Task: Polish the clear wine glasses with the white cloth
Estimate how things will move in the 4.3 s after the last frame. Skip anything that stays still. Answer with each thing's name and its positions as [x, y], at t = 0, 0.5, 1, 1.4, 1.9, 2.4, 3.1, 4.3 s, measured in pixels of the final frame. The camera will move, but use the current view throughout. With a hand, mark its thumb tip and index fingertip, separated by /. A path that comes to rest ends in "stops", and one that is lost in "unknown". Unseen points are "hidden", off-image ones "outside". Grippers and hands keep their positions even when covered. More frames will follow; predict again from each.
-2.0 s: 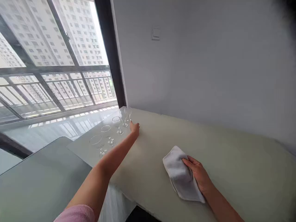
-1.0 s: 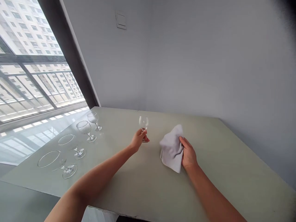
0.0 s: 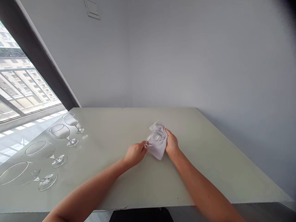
white cloth: [158, 142] [157, 143] [151, 146] [151, 146] [167, 133] [151, 147] [145, 154] [147, 156]
small clear wine glass: [153, 139] [151, 144] [146, 138] [145, 135] [143, 133] [142, 135] [145, 141] [147, 147]
left hand: [145, 148]/[147, 148] [148, 148]/[147, 144] [142, 143]/[139, 144] [141, 140]/[138, 140] [142, 139]/[139, 130] [141, 140]/[139, 132] [141, 142]/[144, 135] [138, 148]/[142, 142]
right hand: [166, 127]/[163, 131] [154, 135]/[150, 138] [160, 132]/[147, 136] [156, 133]/[147, 136] [173, 127]/[170, 130] [149, 140]/[149, 144] [146, 143]/[145, 144] [153, 146]/[151, 150]

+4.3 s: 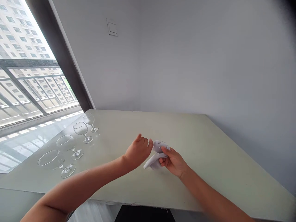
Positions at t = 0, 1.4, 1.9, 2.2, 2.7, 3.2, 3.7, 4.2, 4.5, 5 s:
white cloth: [156, 155] [155, 157] [165, 143] [186, 124] [157, 139] [141, 130] [144, 139] [144, 135] [145, 131] [139, 134]
small clear wine glass: [156, 146] [157, 146] [152, 149] [150, 144] [153, 144] [141, 130] [144, 129] [137, 134] [132, 133] [127, 131]
left hand: [147, 147]/[152, 142] [149, 147]/[154, 142] [151, 151]/[153, 156] [150, 147]/[152, 146] [148, 144]/[151, 139] [139, 138]/[141, 130] [139, 133]/[136, 126] [137, 131]/[137, 131] [133, 129]/[134, 131] [128, 126]/[130, 130]
right hand: [162, 146]/[159, 150] [161, 148]/[159, 151] [172, 148]/[164, 148] [178, 136]/[176, 131] [158, 129]/[155, 135] [142, 134]/[138, 133] [147, 132]/[143, 135] [144, 140]/[142, 139] [145, 137]/[142, 134] [145, 139]/[139, 139]

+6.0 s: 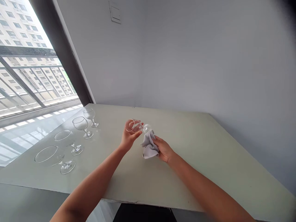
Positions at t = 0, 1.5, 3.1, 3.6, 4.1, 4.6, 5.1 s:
white cloth: [150, 146] [156, 151] [159, 146] [167, 140] [155, 135] [167, 143] [168, 147]
small clear wine glass: [137, 126] [212, 123] stops
clear wine glass: [91, 117] [91, 117] hidden [131, 115] [154, 138] [163, 141] [162, 140]
left hand: [142, 132]/[135, 122] [149, 145]/[154, 138] unknown
right hand: [151, 137]/[148, 137] [205, 125]/[206, 126] [164, 140]/[164, 141] [172, 133]/[172, 133] [159, 147]/[154, 139] [172, 133]/[167, 134] [171, 137]/[165, 136]

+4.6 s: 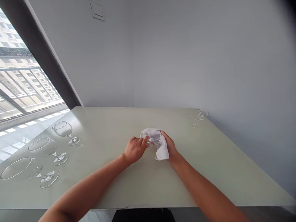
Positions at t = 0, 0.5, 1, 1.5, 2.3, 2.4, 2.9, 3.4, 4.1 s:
white cloth: [156, 142] [158, 146] [166, 134] [157, 151] [155, 159] [153, 164] [155, 161] [153, 157] [145, 166]
clear wine glass: [151, 140] [151, 140] [145, 130] [146, 134] [149, 140] [148, 142] [144, 147] [150, 144] [147, 146]
left hand: [148, 145]/[148, 137] [144, 140]/[146, 131] [138, 135]/[139, 126] [139, 137]/[142, 130] [142, 141]/[146, 133] [142, 141]/[145, 134] [141, 144]/[142, 137] [139, 144]/[143, 137] [137, 137]/[139, 136]
right hand: [161, 131]/[156, 133] [160, 135]/[154, 135] [169, 132]/[166, 131] [158, 146]/[149, 135] [152, 146]/[147, 138] [152, 153]/[146, 139] [149, 147]/[146, 145] [151, 143]/[148, 143] [148, 146]/[146, 144]

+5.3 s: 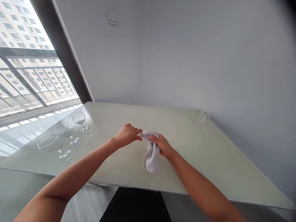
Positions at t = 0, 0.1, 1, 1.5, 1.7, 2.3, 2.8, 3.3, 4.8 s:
white cloth: [151, 154] [149, 151] [152, 148] [150, 151] [148, 152] [161, 117] [151, 138] [131, 137] hidden
clear wine glass: [146, 135] [144, 139] [147, 126] [144, 128] [142, 127] [135, 122] [136, 127] [129, 116] [119, 118]
left hand: [142, 138]/[139, 135] [140, 141]/[135, 142] [141, 135]/[146, 129] [141, 137]/[142, 134] [142, 138]/[142, 134] [137, 132]/[139, 138] [138, 138]/[140, 135] [135, 132]/[137, 125] [127, 122]/[129, 124]
right hand: [150, 137]/[147, 137] [146, 145]/[144, 142] [151, 134]/[149, 134] [148, 138]/[148, 137] [148, 138]/[146, 137] [163, 125]/[155, 119] [142, 124]/[142, 132] [131, 123]/[130, 122] unknown

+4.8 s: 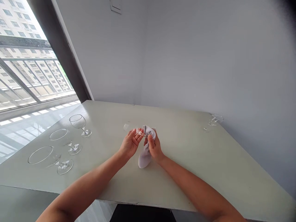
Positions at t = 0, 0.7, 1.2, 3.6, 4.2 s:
white cloth: hidden [140, 167] [140, 167] [138, 164] [156, 123]
clear wine glass: [133, 130] [142, 129] [197, 123] [203, 121] [203, 121]
clear wine glass: [80, 125] [80, 125] [80, 125] hidden [143, 129]
left hand: [136, 129]/[137, 130] [143, 136]/[138, 127] [146, 140]/[145, 130] unknown

